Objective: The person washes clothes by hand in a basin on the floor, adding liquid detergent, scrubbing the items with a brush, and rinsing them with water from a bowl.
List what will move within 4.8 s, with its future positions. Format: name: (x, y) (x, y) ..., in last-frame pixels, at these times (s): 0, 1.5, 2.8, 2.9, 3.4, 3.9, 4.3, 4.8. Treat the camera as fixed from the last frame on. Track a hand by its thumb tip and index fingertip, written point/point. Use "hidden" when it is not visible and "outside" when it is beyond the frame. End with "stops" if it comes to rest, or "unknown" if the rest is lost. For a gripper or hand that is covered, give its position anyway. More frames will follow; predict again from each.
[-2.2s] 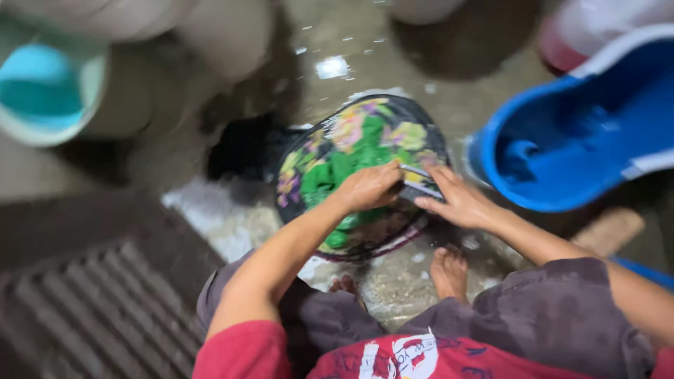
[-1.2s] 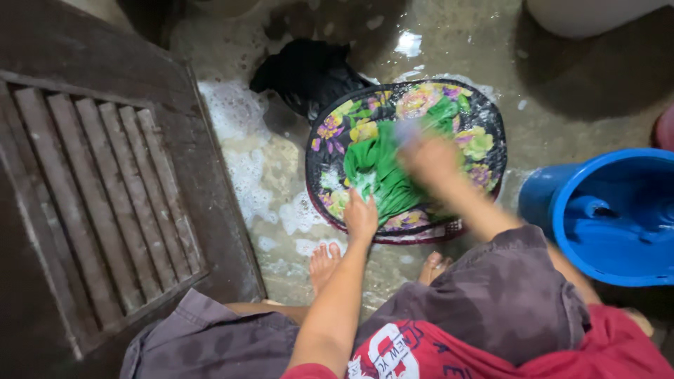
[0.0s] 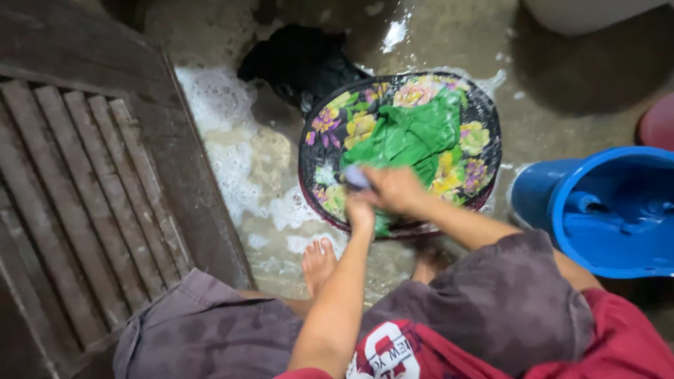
lavender scrub brush: (358, 179) (405, 131) (359, 170) (393, 107) (443, 71) (462, 109) (410, 155) (416, 142)
green garment: (405, 145) (425, 140) (424, 123) (423, 137) (422, 141) (416, 149) (423, 142) (424, 136)
left hand: (362, 187)/(366, 188) (364, 189)/(364, 188) (362, 195)/(355, 196) (364, 199)/(357, 203) (365, 200)/(358, 188) (349, 190)/(346, 186) (353, 183)/(356, 183) (363, 177)/(359, 181)
right hand: (363, 198)/(364, 169) (407, 148)/(416, 131) (380, 166)/(382, 157) (399, 128)/(402, 118) (428, 93)/(441, 77) (465, 125)/(471, 107) (410, 170)/(418, 147) (409, 159)/(422, 133)

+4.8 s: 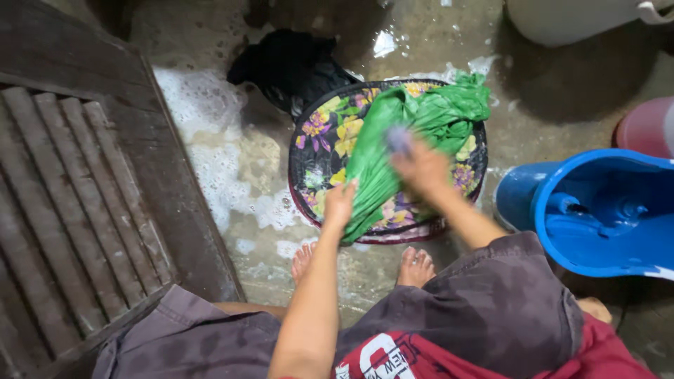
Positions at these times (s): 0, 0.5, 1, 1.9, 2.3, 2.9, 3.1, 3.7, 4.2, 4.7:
lavender scrub brush: (400, 142) (414, 126) (429, 131) (373, 171) (353, 179) (384, 151) (475, 85) (470, 90) (468, 103) (491, 136)
green garment: (409, 137) (393, 140) (395, 156) (406, 141) (408, 144) (409, 144) (403, 165) (403, 162) stops
left hand: (348, 177)/(345, 181) (393, 153)/(363, 108) (385, 128)/(378, 102) (356, 214)/(351, 208) (353, 230)/(349, 226) (357, 238)/(349, 230) (358, 235)/(351, 230) (370, 236)/(361, 223) (356, 209)/(358, 198) (404, 166)/(391, 133)
right hand: (394, 159)/(406, 133) (409, 139)/(436, 107) (426, 145)/(449, 113) (379, 179)/(385, 156) (365, 185)/(368, 169) (383, 171)/(381, 153) (441, 111)/(457, 95) (444, 111)/(469, 94) (443, 127)/(465, 111) (470, 149)/(505, 126)

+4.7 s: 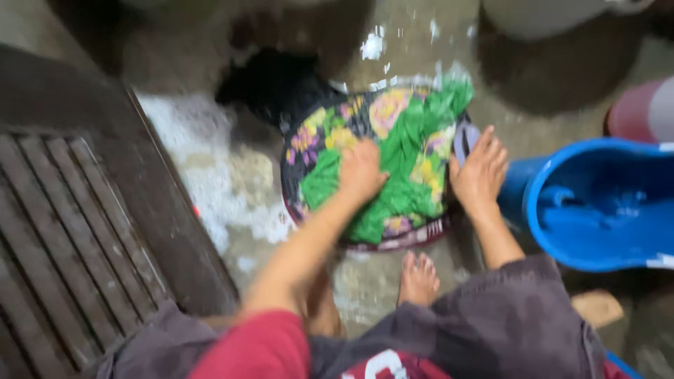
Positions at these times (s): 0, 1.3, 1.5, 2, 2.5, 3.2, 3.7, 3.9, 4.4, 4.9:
lavender scrub brush: (467, 142) (488, 154) (488, 154) (488, 154) (488, 154) (488, 154) (488, 154) (488, 154) (488, 154) hidden
green garment: (392, 168) (380, 182) (391, 189) (411, 151) (377, 143) (371, 147) (400, 154) (394, 161) (396, 176) (513, 168)
left hand: (391, 175)/(375, 144) (369, 151)/(383, 158) (392, 155)/(394, 164) (419, 184)/(402, 140) (340, 138)/(368, 115) (348, 136)/(347, 110) (370, 131)/(388, 127) (389, 124)/(405, 130) (418, 163)/(415, 153) (420, 134)/(424, 151)
right hand: (453, 154)/(484, 129) (374, 171)/(383, 163) (401, 148)/(411, 128) (418, 158)/(420, 140) (383, 190)/(410, 146) (402, 172)/(405, 140) (421, 135)/(422, 135) (392, 173)/(403, 166) (371, 226)/(369, 220) (571, 158)/(559, 162)

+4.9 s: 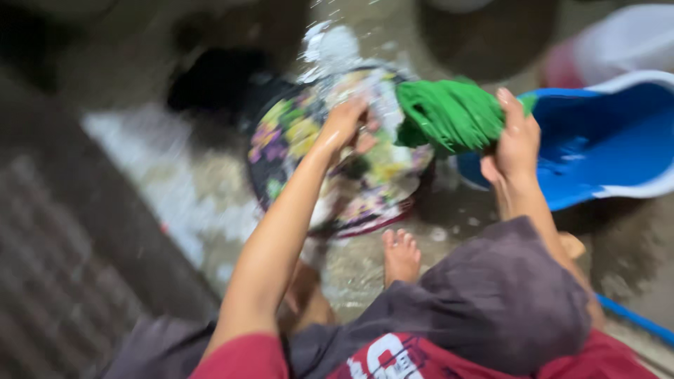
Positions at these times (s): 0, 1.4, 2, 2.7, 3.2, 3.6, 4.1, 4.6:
lavender scrub brush: hidden (441, 99) (350, 146) (414, 101) (400, 80) (298, 188) (238, 139) (412, 87)
green garment: (453, 116) (513, 128) stops
oval floral mat: (342, 147) (347, 141) (339, 133) (338, 138) (339, 142) (335, 134) (323, 120) (337, 132)
left hand: (364, 101)/(373, 118) (273, 167)/(265, 180) (270, 179)/(250, 183) (314, 175)/(300, 161) (284, 167)/(286, 167) (244, 164)/(250, 167) (227, 179)/(236, 177) (280, 107)/(241, 103)
right hand: (505, 98)/(496, 104) (424, 118)/(460, 94) (355, 162)/(345, 146) (390, 122)/(405, 101) (380, 93)/(398, 70) (312, 188)/(293, 170) (256, 153)/(242, 134) (395, 103)/(411, 79)

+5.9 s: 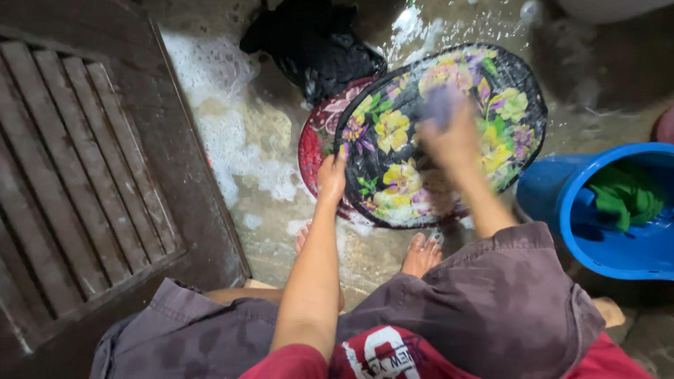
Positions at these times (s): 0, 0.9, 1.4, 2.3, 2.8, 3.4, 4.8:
lavender scrub brush: (440, 107) (359, 146) (407, 105) (416, 161) (514, 132) (396, 97) (329, 180)
oval floral mat: (440, 136) (443, 136) (442, 140) (441, 152) (436, 159) (424, 152) (413, 154)
left hand: (345, 158)/(344, 162) (326, 148)/(342, 163) (339, 156)/(331, 146) (345, 176)/(343, 171) (341, 187)/(318, 186) (322, 171)/(313, 170) (321, 127)/(316, 148)
right hand: (428, 131)/(448, 103) (365, 162)/(369, 135) (416, 128)/(425, 94) (411, 181)/(427, 156) (488, 140)/(522, 126) (397, 121)/(408, 101) (340, 188)/(341, 161)

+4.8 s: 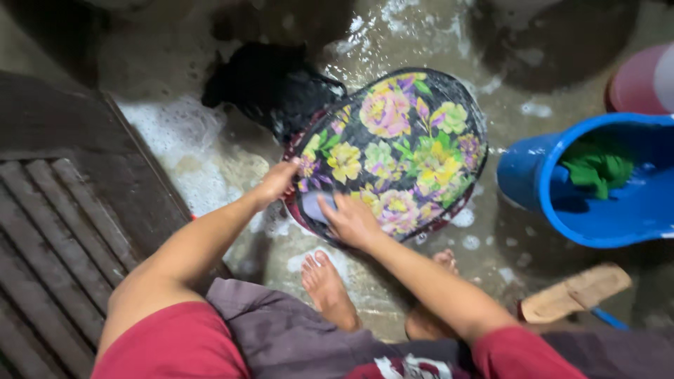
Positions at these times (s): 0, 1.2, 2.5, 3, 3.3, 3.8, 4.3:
lavender scrub brush: (319, 205) (464, 114) (474, 135) (304, 153) (387, 106) (320, 172) (406, 116)
oval floral mat: (390, 157) (388, 160) (400, 151) (398, 153) (401, 148) (390, 164) (399, 162)
left hand: (296, 158)/(298, 177) (307, 160)/(297, 159) (314, 154)/(307, 147) (290, 160)/(298, 160) (302, 155)/(302, 164) (298, 165)/(295, 161) (312, 157)/(303, 164)
right hand: (331, 210)/(325, 185) (443, 128)/(468, 109) (459, 152)/(485, 130) (309, 170)/(322, 140) (383, 131)/(392, 112) (320, 178)/(329, 150) (394, 140)/(414, 123)

